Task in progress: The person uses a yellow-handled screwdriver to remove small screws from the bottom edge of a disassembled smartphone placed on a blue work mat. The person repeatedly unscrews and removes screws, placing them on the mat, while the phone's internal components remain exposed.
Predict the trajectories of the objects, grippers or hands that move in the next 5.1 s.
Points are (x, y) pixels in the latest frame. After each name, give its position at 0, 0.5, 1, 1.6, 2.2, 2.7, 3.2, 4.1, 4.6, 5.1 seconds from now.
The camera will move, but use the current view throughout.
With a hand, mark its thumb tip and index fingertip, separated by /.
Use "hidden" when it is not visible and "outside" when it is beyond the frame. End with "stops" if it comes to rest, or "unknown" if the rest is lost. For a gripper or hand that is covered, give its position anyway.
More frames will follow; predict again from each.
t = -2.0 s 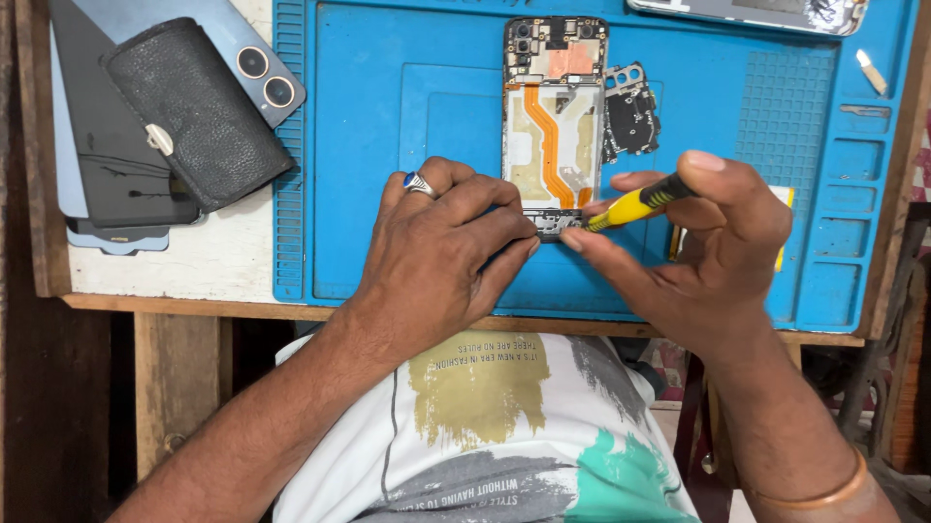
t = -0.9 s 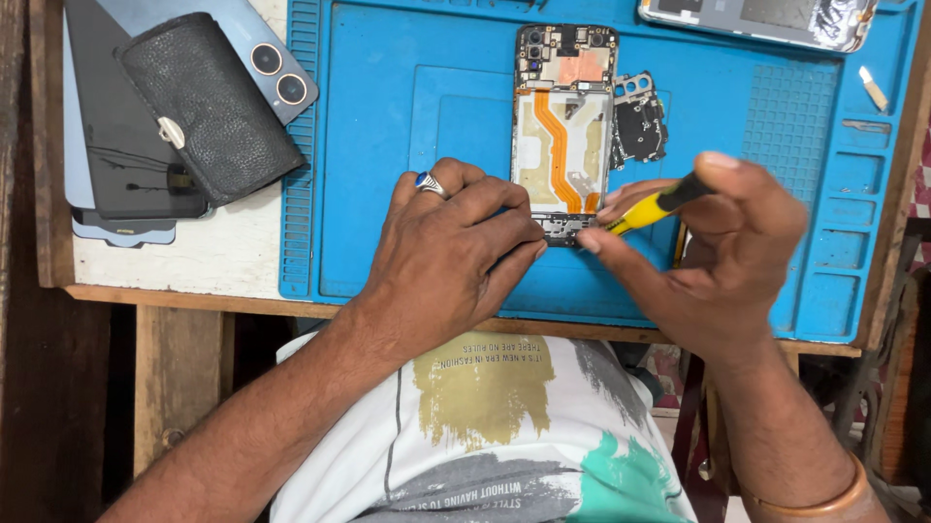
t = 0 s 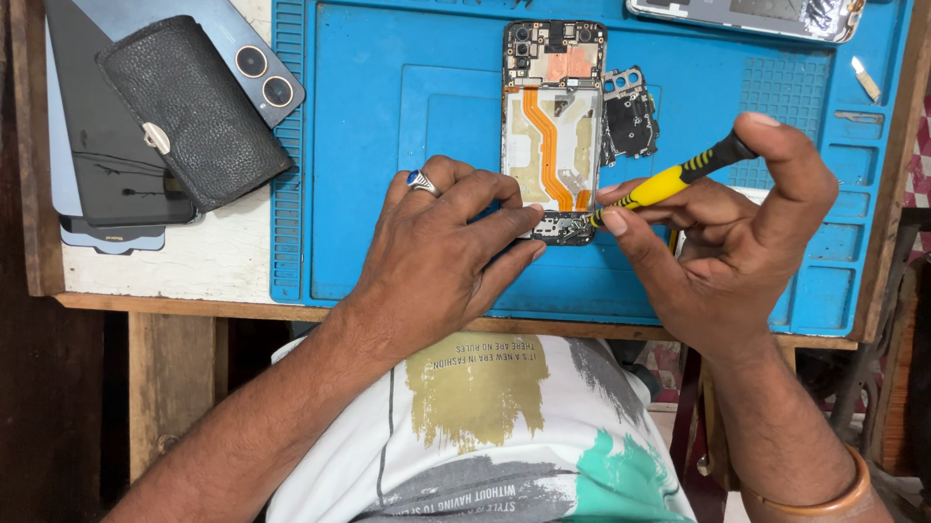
yellow and black screwdriver: (662, 186) (635, 227) (627, 227) (635, 228) (628, 231) (704, 181) (539, 189) (609, 148) (622, 174) (619, 203)
left hand: (536, 258)/(531, 221) (537, 256)/(532, 221) (537, 256)/(533, 221) (537, 259)/(532, 224) (504, 221)/(505, 195) (411, 209)/(417, 191) (425, 221)/(426, 209) (484, 285)/(478, 251) (482, 280)/(476, 258) (477, 278)/(472, 260)
right hand: (622, 210)/(743, 140) (597, 241)/(697, 185) (579, 245)/(670, 168) (568, 236)/(704, 192) (580, 248)/(694, 202) (612, 219)/(792, 169) (505, 220)/(599, 148) (557, 201)/(697, 66) (565, 218)/(632, 129) (558, 241)/(584, 202)

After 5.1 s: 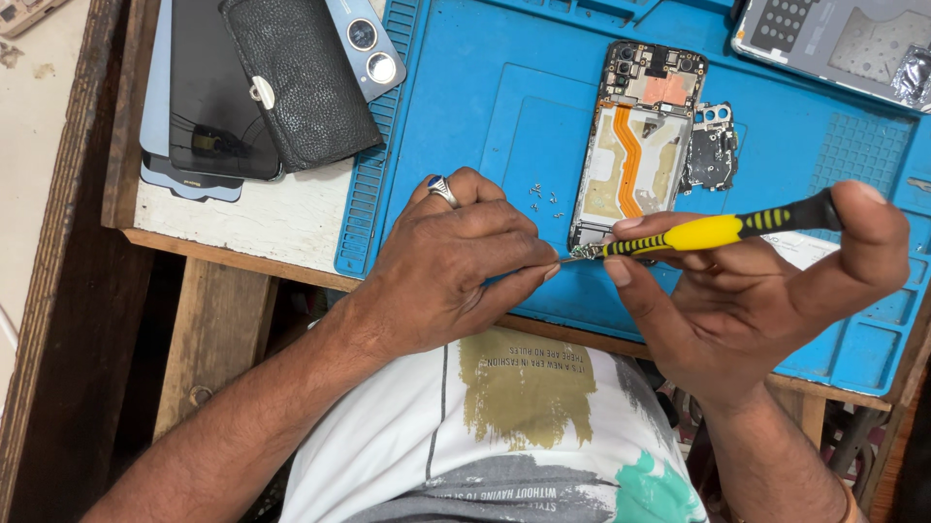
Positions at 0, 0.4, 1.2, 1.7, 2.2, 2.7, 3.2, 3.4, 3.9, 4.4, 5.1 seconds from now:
yellow and black screwdriver: (704, 232) (674, 255) (677, 256) (665, 255) (660, 259) (656, 260) (772, 197) (819, 152) (766, 168) (746, 186) (731, 211)
left hand: (551, 282)/(548, 263) (551, 281)/(544, 264) (546, 270)/(530, 266) (544, 270)/(527, 266) (543, 269)/(527, 266) (544, 274)/(528, 268) (544, 271)/(526, 260) (556, 271)/(548, 244) (599, 277)/(594, 233) (595, 270)/(587, 245) (593, 269)/(586, 249)
right hand: (632, 260)/(668, 226) (601, 271)/(710, 210) (600, 270)/(777, 238) (593, 272)/(754, 232) (590, 272)/(736, 245) (589, 276)/(734, 245) (698, 225)/outside (736, 201)/outside (695, 211)/(899, 118) (676, 229)/(872, 145) (665, 248)/(794, 164)

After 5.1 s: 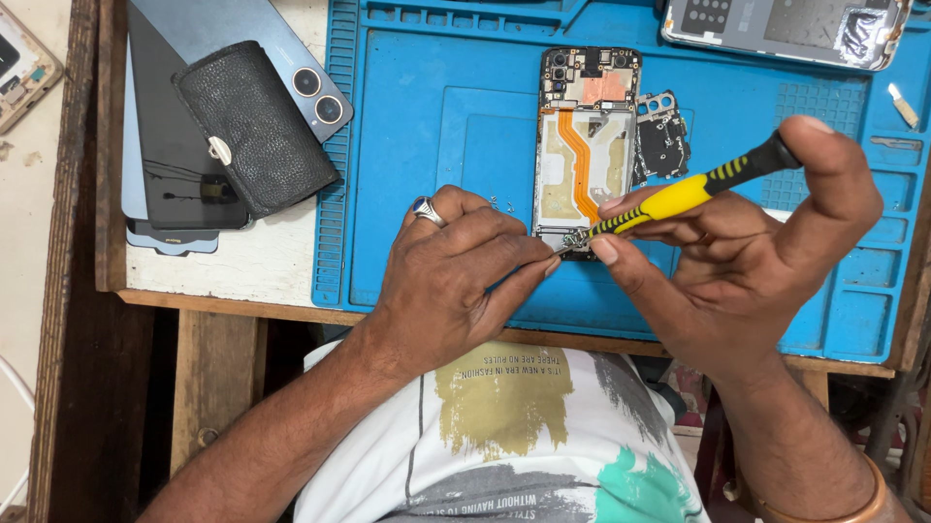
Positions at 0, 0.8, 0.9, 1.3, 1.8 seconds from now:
yellow and black screwdriver: (675, 199) (676, 168) (670, 167) stops
right hand: (620, 244)/(724, 146) (628, 209)/(771, 116) (622, 208)/(765, 113) (617, 205)/(756, 109) (613, 209)/(747, 107)

